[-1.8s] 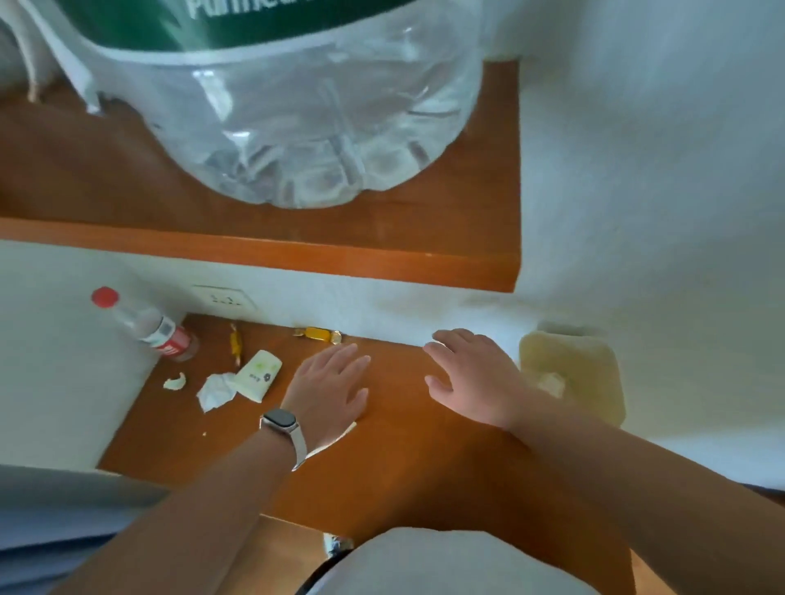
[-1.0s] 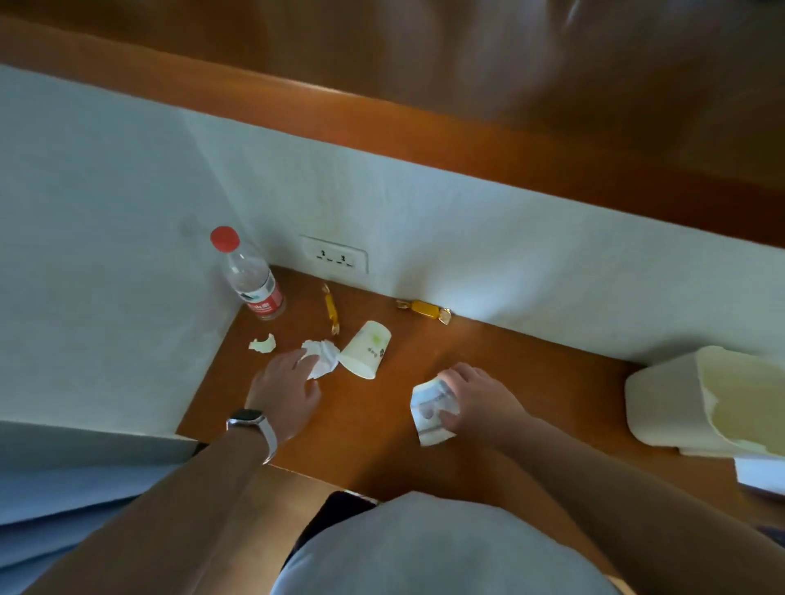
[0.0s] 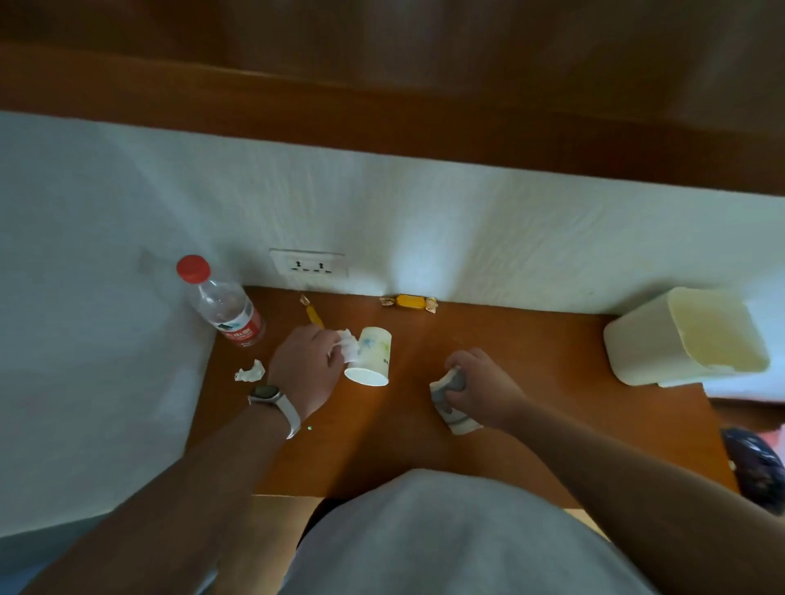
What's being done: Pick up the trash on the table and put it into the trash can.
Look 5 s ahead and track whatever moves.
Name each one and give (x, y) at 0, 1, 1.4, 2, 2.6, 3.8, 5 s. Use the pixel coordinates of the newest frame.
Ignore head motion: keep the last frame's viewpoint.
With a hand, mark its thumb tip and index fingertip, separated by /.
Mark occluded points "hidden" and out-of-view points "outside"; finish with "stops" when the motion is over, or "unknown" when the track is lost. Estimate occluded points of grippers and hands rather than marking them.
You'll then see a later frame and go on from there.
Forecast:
large crumpled white tissue: (347, 346) (709, 338) (716, 315) (702, 329) hidden hidden hidden
flattened patterned paper cup: (453, 404) (755, 329) (723, 310) (692, 330) (687, 335) stops
white paper cup with green print: (370, 356) (370, 356) (370, 356) (370, 356) (370, 356) (356, 361) (536, 344)
tiny white paper scrap: (309, 428) (309, 428) (309, 428) (309, 428) (309, 428) (297, 358) (511, 341)
left hand: (339, 342)/(337, 335) (697, 327)/(697, 324) (715, 307)/(714, 306) (702, 316)/(699, 318) (627, 342)/(624, 310) (301, 362)/(299, 339) (504, 335)/(504, 332)
right hand: (446, 394)/(444, 365) outside (764, 312)/(782, 303) (729, 317)/(731, 306) (675, 339)/(659, 305) (369, 358)/(336, 329) (545, 369)/(557, 326)

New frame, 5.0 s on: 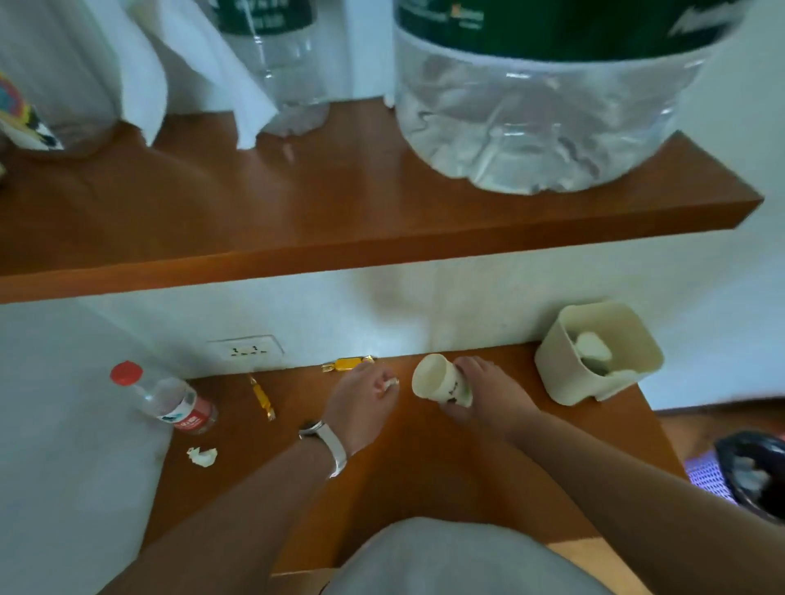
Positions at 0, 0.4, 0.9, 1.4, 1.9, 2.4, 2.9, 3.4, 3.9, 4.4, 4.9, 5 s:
white paper cup with green print: (442, 382) (588, 342) (625, 325) (594, 332) (588, 340) stops
tiny white paper scrap: (390, 384) (513, 331) (597, 311) hidden hidden hidden hidden hidden hidden hidden hidden hidden
small crumpled white tissue: (202, 456) (202, 456) (202, 456) (202, 456) (202, 456) (202, 456) (202, 456) (218, 464) (246, 475) (300, 433) (485, 367) (526, 360)
wide gold candy wrapper: (347, 364) (347, 364) (347, 364) (347, 364) (347, 364) (347, 364) (347, 364) (339, 367) (346, 378) (379, 378) (553, 329) (595, 327)
left hand: (395, 380)/(397, 377) (532, 330)/(533, 325) (617, 312)/(619, 304) (572, 324)/(571, 316) (474, 378)/(462, 353) (311, 458)/(293, 428) (214, 478)/(198, 446) (214, 490)/(217, 466) (234, 489)/(240, 476) (292, 445)/(298, 437) (484, 370)/(490, 367) (525, 362)/(531, 359)
right hand: (439, 404)/(449, 362) (593, 366)/(610, 331) (643, 347)/(655, 317) (623, 333)/(618, 303) (518, 361)/(503, 334) (390, 413)/(379, 381) (338, 392)/(333, 364) (338, 391)/(335, 363) (346, 392)/(344, 375) (384, 385)/(381, 375) (566, 336)/(565, 327) (610, 333)/(611, 323)

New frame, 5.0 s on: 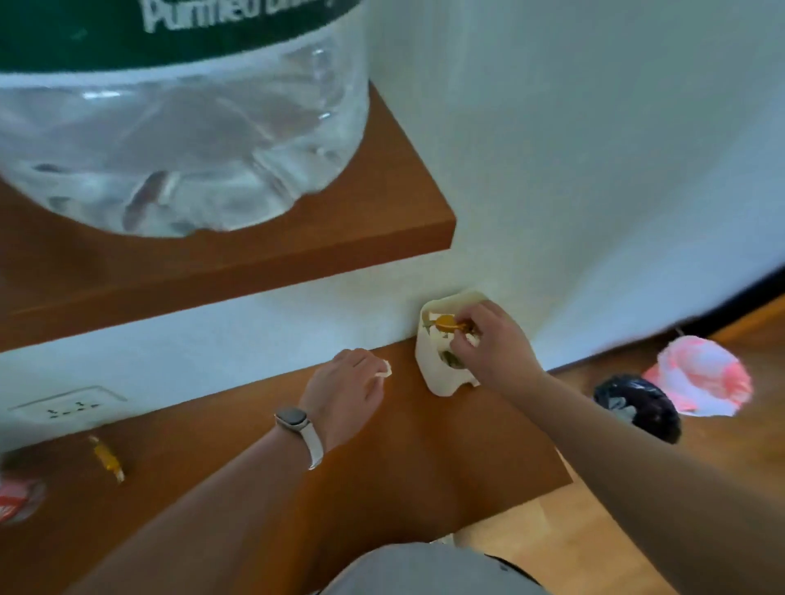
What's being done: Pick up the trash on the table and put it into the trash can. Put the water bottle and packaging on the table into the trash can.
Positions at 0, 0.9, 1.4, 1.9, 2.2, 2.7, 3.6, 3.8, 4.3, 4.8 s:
wide gold candy wrapper: (449, 324) (479, 340) hidden hidden hidden hidden hidden hidden hidden hidden
slim gold candy wrapper: (107, 458) (107, 458) (107, 458) (107, 458) (107, 458) (96, 457) (147, 446) (187, 416) (361, 352) (495, 331)
clear water bottle with red cap: (12, 501) (12, 501) (12, 501) (12, 501) (12, 501) outside (52, 456) (97, 433) (297, 361) (461, 305)
left hand: (379, 374)/(386, 369) (453, 364)/(453, 348) (349, 405)/(346, 372) (119, 526)/(104, 485) (5, 574)/outside outside (17, 486)/outside (70, 460)/(44, 446) (296, 383)/(274, 356) (490, 323)/(471, 292)
right hand: (456, 331)/(457, 320) (497, 344)/(493, 338) (409, 369)/(402, 351) (224, 446)/(218, 411) (125, 485)/(124, 450) (72, 485)/(92, 461) (139, 456)/(142, 448) (184, 429)/(187, 419) (367, 363)/(368, 360) (499, 338)/(502, 333)

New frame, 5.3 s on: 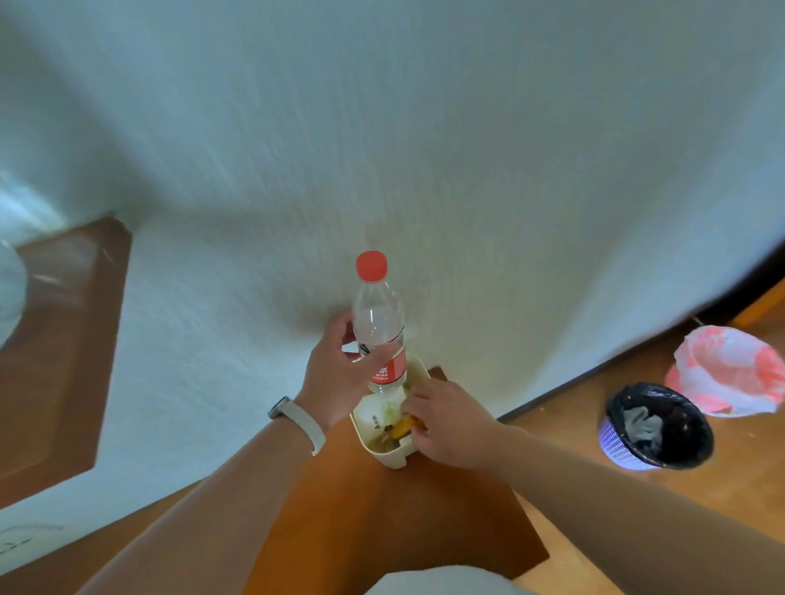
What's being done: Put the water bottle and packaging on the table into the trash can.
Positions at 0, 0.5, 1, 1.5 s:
white paper cup with green print: (381, 410) (376, 405) (398, 398) (409, 403)
clear water bottle with red cap: (378, 323) (354, 330) (347, 341) (361, 368)
left hand: (398, 341)/(374, 314) (377, 355)/(344, 320) (369, 363)/(333, 330) (384, 381)/(352, 362)
right hand: (414, 425)/(405, 414) (378, 428)/(383, 384) (402, 424)/(392, 379) (415, 421)/(396, 392)

